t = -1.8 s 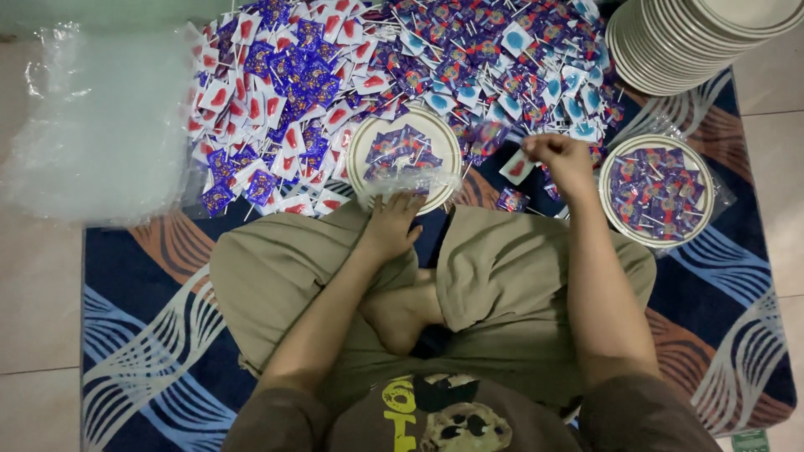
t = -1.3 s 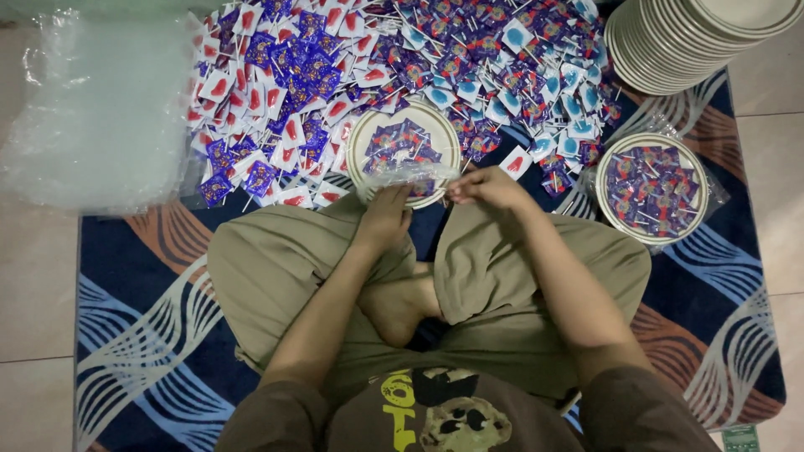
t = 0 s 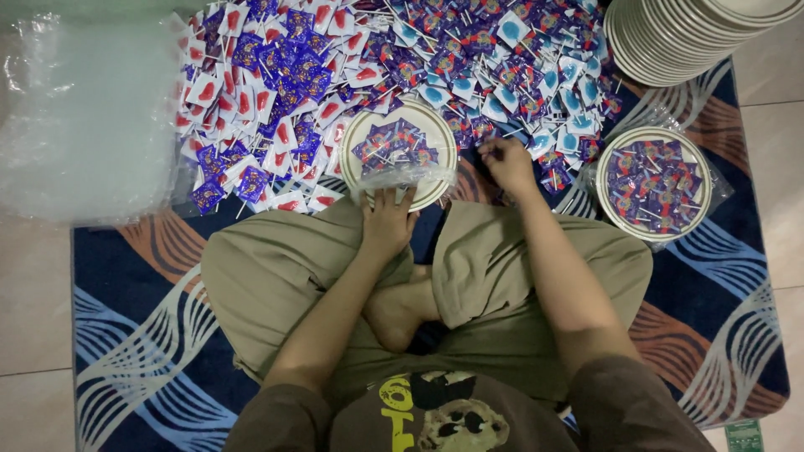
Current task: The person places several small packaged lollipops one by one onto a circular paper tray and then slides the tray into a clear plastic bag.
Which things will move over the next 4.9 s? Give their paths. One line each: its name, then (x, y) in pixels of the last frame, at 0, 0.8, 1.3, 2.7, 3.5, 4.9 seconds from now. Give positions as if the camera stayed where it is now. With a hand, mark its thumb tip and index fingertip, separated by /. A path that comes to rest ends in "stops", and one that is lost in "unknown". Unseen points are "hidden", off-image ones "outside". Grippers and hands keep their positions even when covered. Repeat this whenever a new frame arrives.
purple wrapped lollipop: hidden hidden hidden (437, 196) (410, 193) hidden
purple wrapped lollipop: hidden hidden hidden (483, 131) (483, 131) (492, 149)
left hand: (419, 214)/(413, 186) (407, 192)/(404, 193) (406, 204)/(401, 197) (416, 210)/(412, 186) (399, 207)/(399, 184) (454, 201)/(429, 191)
right hand: (484, 157)/(480, 150) (451, 208)/(445, 193) (465, 181)/(456, 178) (463, 211)/(463, 206) (414, 189)/(413, 177) (493, 188)/(475, 159)

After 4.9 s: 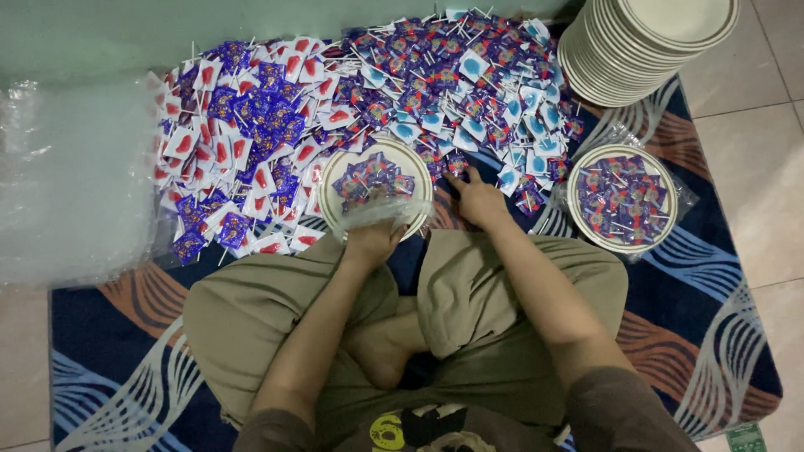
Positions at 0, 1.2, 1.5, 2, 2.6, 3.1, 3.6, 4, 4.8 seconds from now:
purple wrapped lollipop: (457, 164) (422, 224) (417, 225) hidden hidden hidden hidden hidden hidden
purple wrapped lollipop: hidden hidden hidden hidden hidden hidden (461, 131) (456, 153) (397, 228)
left hand: (422, 216)/(399, 209) (401, 234)/(397, 223) (391, 230)/(392, 237) (367, 222)/(377, 232) (382, 208)/(391, 210) (413, 236)/(399, 214) (416, 224)/(390, 211) (401, 230)/(397, 217) (383, 244)/(388, 246)
right hand: (463, 201)/(444, 175) (432, 225)/(425, 218) (429, 224)/(423, 217) (441, 207)/(439, 196) (444, 204)/(440, 196) (460, 189)/(464, 161) (475, 158)/(470, 145) (468, 163)/(467, 157) (442, 177)/(440, 166)

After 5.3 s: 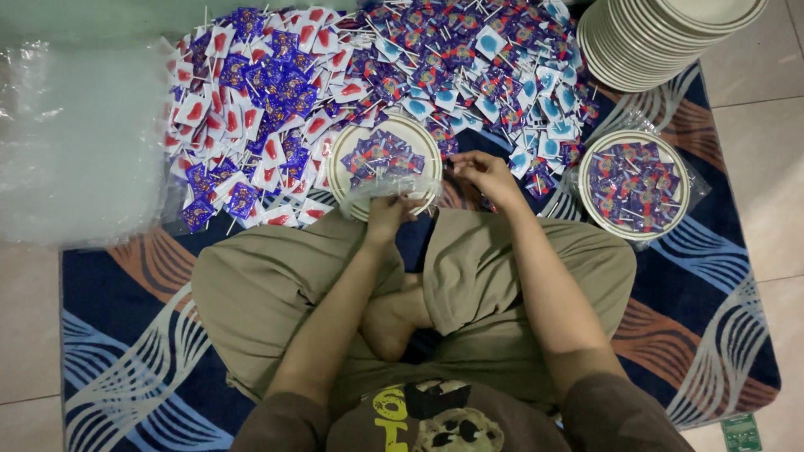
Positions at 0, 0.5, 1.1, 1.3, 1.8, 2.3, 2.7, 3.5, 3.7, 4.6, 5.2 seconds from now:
purple wrapped lollipop: hidden hidden hidden (490, 142) (457, 207) (378, 207) (393, 191) (373, 196) hidden hidden hidden
left hand: (407, 194)/(413, 196) (405, 201)/(403, 202) (431, 209)/(412, 205) (439, 203)/(412, 201) (414, 215)/(412, 206) (380, 223)/(387, 218) (387, 215)/(398, 209) (378, 206)/(379, 202) (382, 189)/(376, 183) (401, 225)/(381, 214) (402, 223)/(382, 215)
right hand: (452, 170)/(450, 157) (457, 169)/(454, 160) (470, 169)/(483, 133) (482, 156)/(492, 133) (465, 211)/(457, 193) (446, 202)/(444, 185) (442, 202)/(442, 189) (440, 203)/(441, 191) (440, 205)/(441, 193) (478, 160)/(491, 132) (476, 159)/(479, 120)

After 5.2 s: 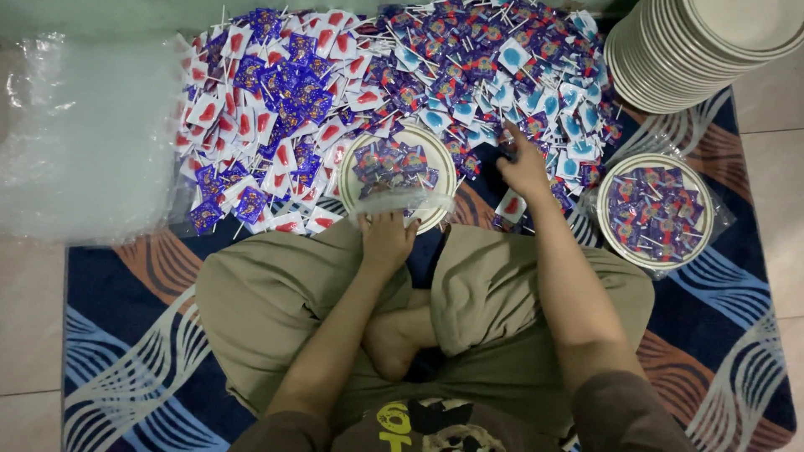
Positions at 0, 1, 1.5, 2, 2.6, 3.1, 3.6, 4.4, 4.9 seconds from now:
purple wrapped lollipop: hidden (515, 147) (436, 221) (418, 204) hidden hidden hidden hidden hidden
purple wrapped lollipop: hidden hidden hidden hidden hidden hidden (530, 157) (415, 201) hidden
left hand: (418, 224)/(398, 216) (423, 223)/(406, 204) (411, 221)/(402, 200) (427, 234)/(432, 210) (433, 227)/(428, 198) (429, 228)/(427, 200) (429, 228)/(424, 201) (429, 244)/(429, 205) (435, 243)/(426, 200)
right hand: (498, 164)/(504, 124) (512, 167)/(512, 163) (465, 231)/(462, 219) (449, 219)/(448, 210) (490, 188)/(493, 184) (505, 181)/(503, 174) (515, 168)/(516, 170) (452, 211)/(450, 203) (492, 182)/(491, 176)

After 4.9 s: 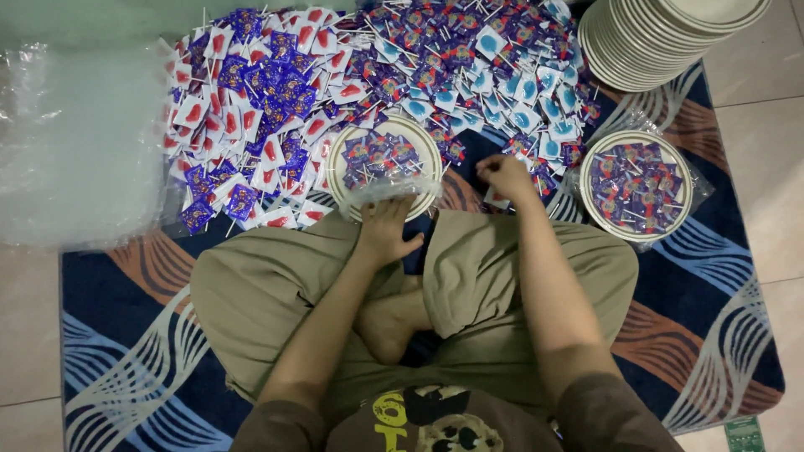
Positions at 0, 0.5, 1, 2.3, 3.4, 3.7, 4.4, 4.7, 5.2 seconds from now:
purple wrapped lollipop: (452, 149) (452, 155) (469, 161) hidden hidden hidden hidden hidden hidden
purple wrapped lollipop: hidden hidden hidden hidden hidden hidden (494, 128) (432, 216) (418, 209)
left hand: (424, 238)/(412, 196) (410, 230)/(413, 201) (410, 223)/(410, 195) (390, 233)/(375, 203) (405, 236)/(392, 209) (418, 244)/(409, 204) (413, 238)/(403, 201) (402, 230)/(392, 198) (428, 240)/(433, 210)
right hand: (477, 175)/(476, 170) (459, 179)/(441, 163) (468, 172)/(466, 153) (449, 195)/(445, 196) (507, 157)/(503, 141) (508, 154)/(499, 146) (518, 143)/(514, 137) (466, 201)/(458, 199) (449, 202)/(439, 199)

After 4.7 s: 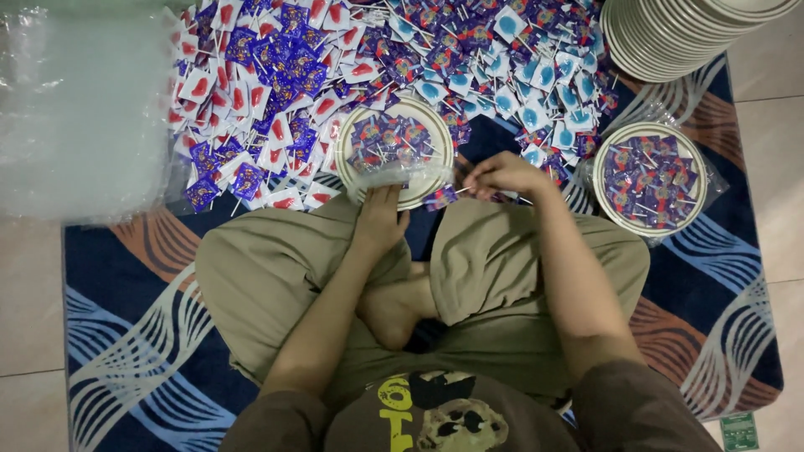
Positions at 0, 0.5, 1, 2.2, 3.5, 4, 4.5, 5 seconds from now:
purple wrapped lollipop: (440, 198) (426, 191) (402, 177) hidden hidden hidden hidden hidden
purple wrapped lollipop: hidden hidden hidden hidden (441, 193) (406, 182) hidden hidden
left hand: (409, 212)/(400, 178) (435, 223)/(442, 192) (418, 218)/(417, 187) (418, 216)/(416, 184) (416, 198)/(410, 195) (413, 192)/(401, 171) (424, 216)/(424, 179) (421, 218)/(423, 180)
right hand: (476, 184)/(467, 182) (458, 184)/(448, 181) (463, 168)/(454, 162) (501, 147)/(506, 127) (449, 194)/(444, 178) (476, 168)/(470, 164) (512, 144)/(513, 133) (495, 150)/(495, 131)

